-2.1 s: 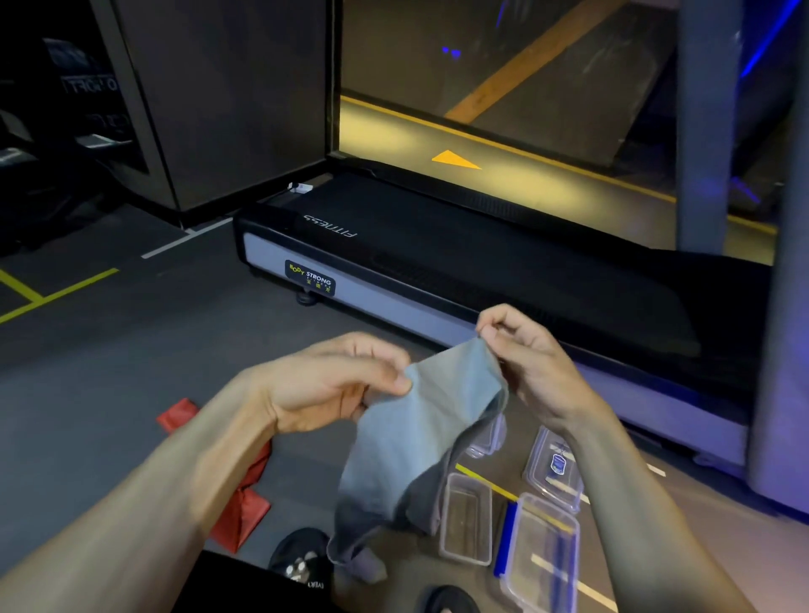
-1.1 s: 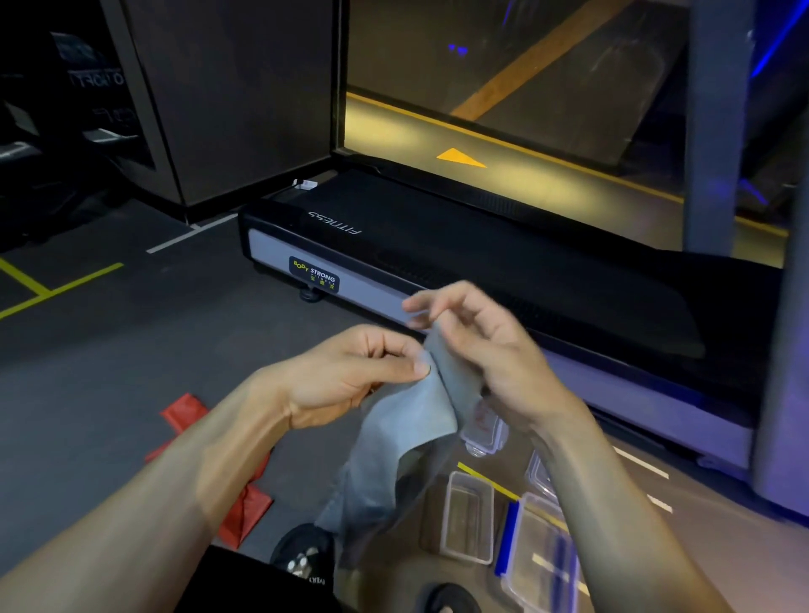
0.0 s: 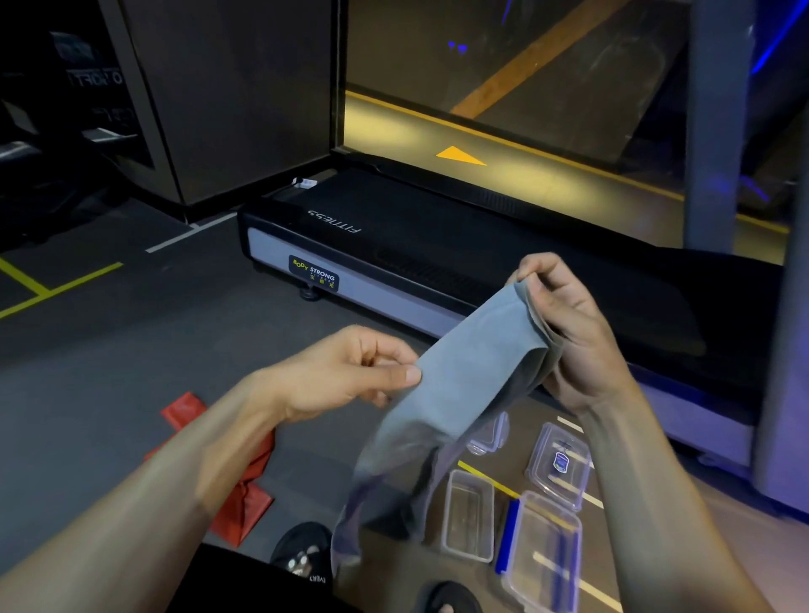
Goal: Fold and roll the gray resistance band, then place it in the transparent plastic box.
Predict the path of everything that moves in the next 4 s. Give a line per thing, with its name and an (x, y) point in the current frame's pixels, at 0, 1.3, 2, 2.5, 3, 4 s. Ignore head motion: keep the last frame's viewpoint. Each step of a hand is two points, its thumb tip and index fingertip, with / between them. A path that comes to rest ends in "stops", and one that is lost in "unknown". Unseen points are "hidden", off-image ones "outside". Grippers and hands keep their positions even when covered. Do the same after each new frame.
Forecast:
gray resistance band: (449, 392) (388, 417) (445, 397) (403, 408) (389, 422) (434, 409)
left hand: (425, 379)/(419, 389) (414, 357)/(413, 375) (414, 380)/(409, 393) (400, 334)/(398, 344) (412, 362)/(420, 371) (404, 380)/(400, 401)
right hand: (523, 280)/(522, 285) (409, 338)/(410, 346) (501, 277)/(498, 278) (466, 309)/(462, 318) (409, 332)/(406, 339) (504, 287)/(501, 293)

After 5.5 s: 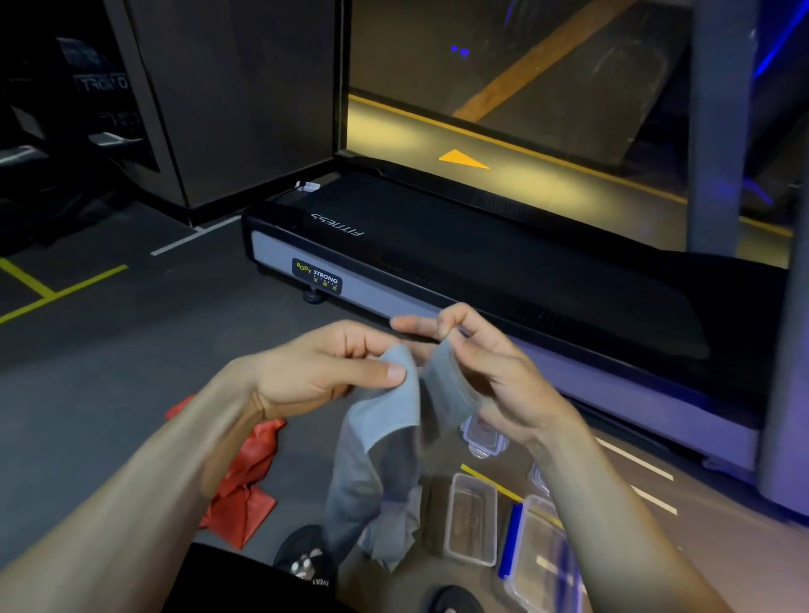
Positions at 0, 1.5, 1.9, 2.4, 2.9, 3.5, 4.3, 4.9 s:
gray resistance band: (392, 423) (428, 378) (394, 396) (438, 391) (450, 390) (409, 404) (385, 432) (445, 407)
left hand: (401, 380)/(417, 391) (404, 338)/(402, 360) (398, 345)/(422, 352) (412, 382)/(400, 395) (409, 351)/(404, 380) (409, 338)/(429, 354) (407, 359)/(421, 382) (412, 355)/(413, 380)
right hand: (442, 338)/(438, 343) (472, 312)/(472, 319) (425, 321)/(421, 324) (482, 294)/(484, 302) (500, 299)/(499, 303) (487, 304)/(481, 308) (408, 347)/(408, 356) (468, 313)/(470, 320)

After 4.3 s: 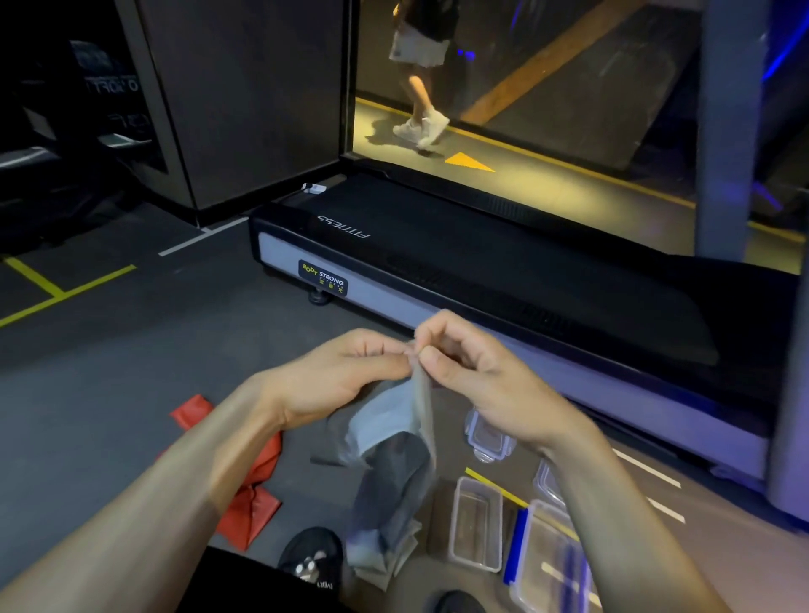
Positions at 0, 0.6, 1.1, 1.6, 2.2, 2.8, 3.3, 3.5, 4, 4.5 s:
gray resistance band: (394, 436) (455, 411) (402, 423) (414, 433) (429, 403) (410, 449) (442, 425) (444, 426) (418, 411) (388, 436)
left hand: (417, 363)/(430, 386) (422, 359)/(422, 384) (421, 365)/(426, 392) (406, 390)/(402, 409) (409, 348)/(397, 383) (409, 392)/(388, 414) (409, 376)/(399, 379) (405, 358)/(395, 366) (382, 339)/(385, 354) (402, 378)/(396, 384)
right hand: (418, 351)/(418, 360) (478, 318)/(480, 325) (444, 339)/(442, 345) (434, 355)/(436, 362) (460, 336)/(459, 340) (409, 376)/(410, 385) (451, 354)/(451, 363) (456, 348)/(456, 356) (439, 347)/(438, 355) (400, 365)/(398, 371)

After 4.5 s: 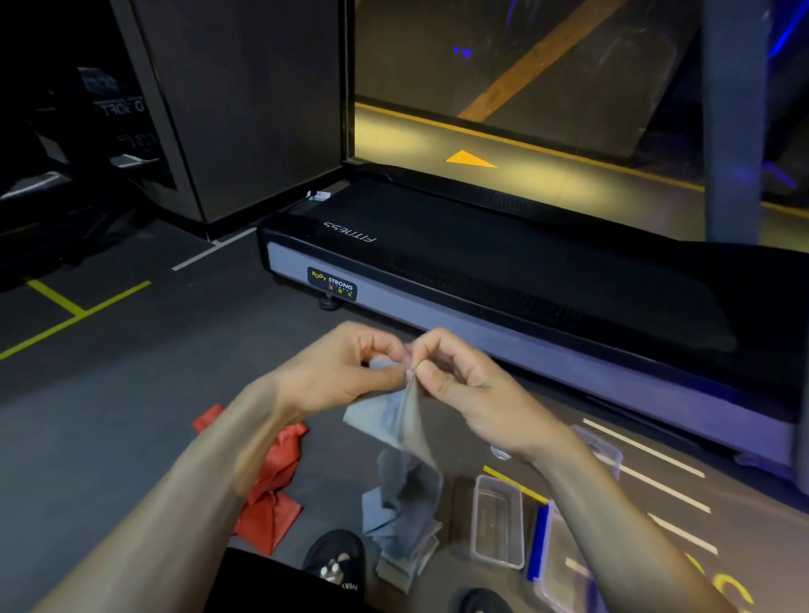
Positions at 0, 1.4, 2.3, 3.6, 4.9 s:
gray resistance band: (404, 436) (410, 422) (426, 417) (417, 418) (415, 424)
left hand: (416, 378)/(410, 384) (425, 346)/(425, 336) (422, 337)/(424, 335) (411, 330)/(424, 346) (423, 354)/(421, 324)
right hand: (413, 366)/(411, 372) (435, 347)/(436, 351) (446, 339)/(445, 339) (441, 349)/(442, 352) (442, 357)/(442, 361)

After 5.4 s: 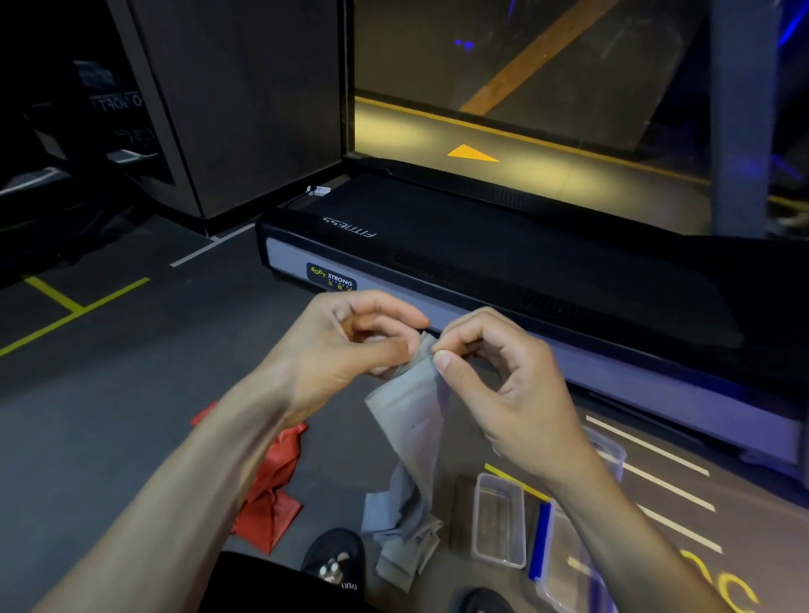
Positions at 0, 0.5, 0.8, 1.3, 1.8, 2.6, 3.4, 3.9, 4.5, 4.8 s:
gray resistance band: (413, 430) (413, 432) (414, 433) (416, 433) (416, 434) (425, 444) (430, 451) (431, 451) (439, 428) (454, 424)
left hand: (423, 356)/(425, 328) (420, 354)/(424, 334) (419, 355)/(424, 336) (421, 354)/(426, 337) (424, 352)/(430, 336) (427, 361)/(439, 327) (428, 361)/(445, 322) (428, 363)/(448, 329) (429, 339)/(439, 322) (425, 349)/(433, 324)
right hand: (440, 354)/(440, 359) (440, 357)/(440, 362) (442, 358)/(442, 363) (444, 358)/(444, 363) (448, 364)/(447, 365) (441, 362)/(436, 360) (438, 365)/(443, 339) (434, 370)/(437, 350) (471, 347)/(481, 348) (492, 335)/(500, 334)

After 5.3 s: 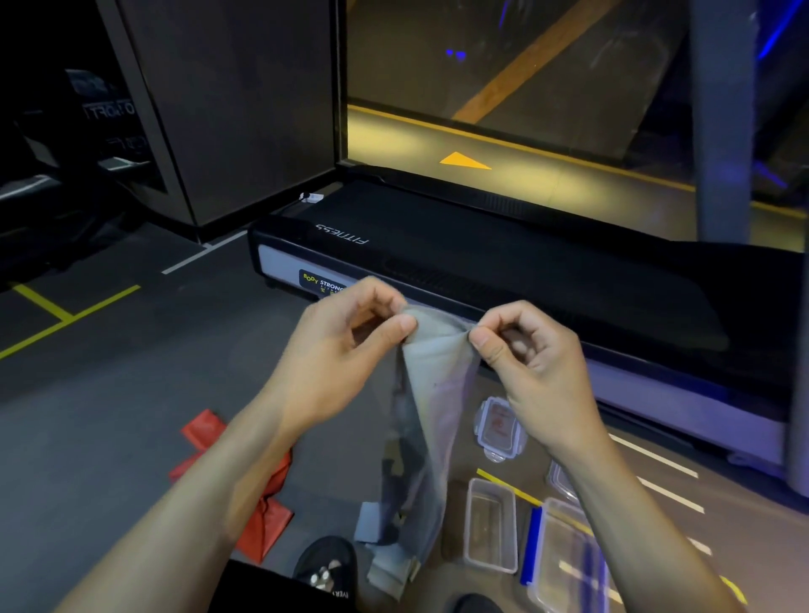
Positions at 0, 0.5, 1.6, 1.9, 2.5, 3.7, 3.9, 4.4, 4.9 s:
gray resistance band: (427, 423) (426, 362) hidden hidden hidden hidden hidden hidden hidden
left hand: (408, 320)/(402, 324) (405, 192)/(399, 205) unknown
right hand: (471, 335)/(477, 337) (519, 205)/(511, 213) unknown

